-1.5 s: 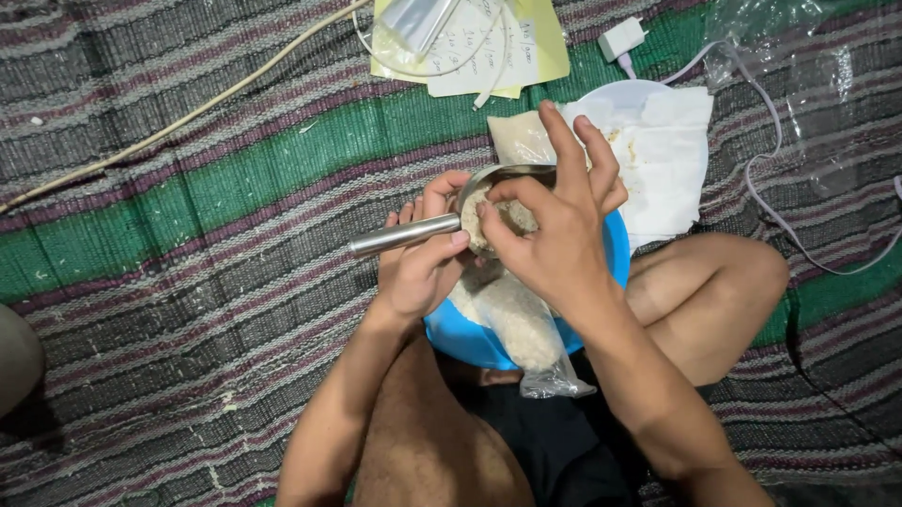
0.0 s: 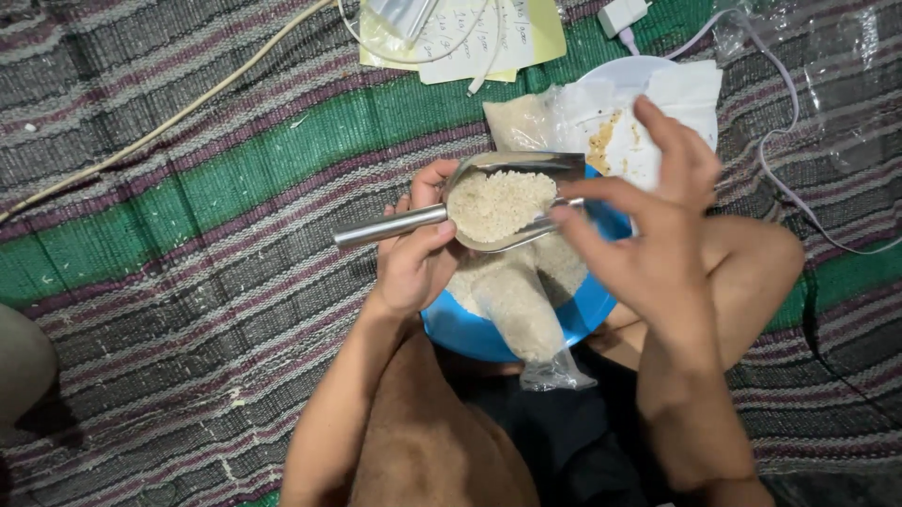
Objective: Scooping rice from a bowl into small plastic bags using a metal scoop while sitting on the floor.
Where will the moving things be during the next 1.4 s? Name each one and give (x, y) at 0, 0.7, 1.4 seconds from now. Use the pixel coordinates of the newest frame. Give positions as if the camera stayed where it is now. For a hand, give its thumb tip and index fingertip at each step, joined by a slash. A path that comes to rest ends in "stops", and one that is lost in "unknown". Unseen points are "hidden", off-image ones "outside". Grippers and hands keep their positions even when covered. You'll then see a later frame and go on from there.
right hand: (551, 213)/(562, 202) (504, 244)/(498, 231) (512, 266)/(501, 227)

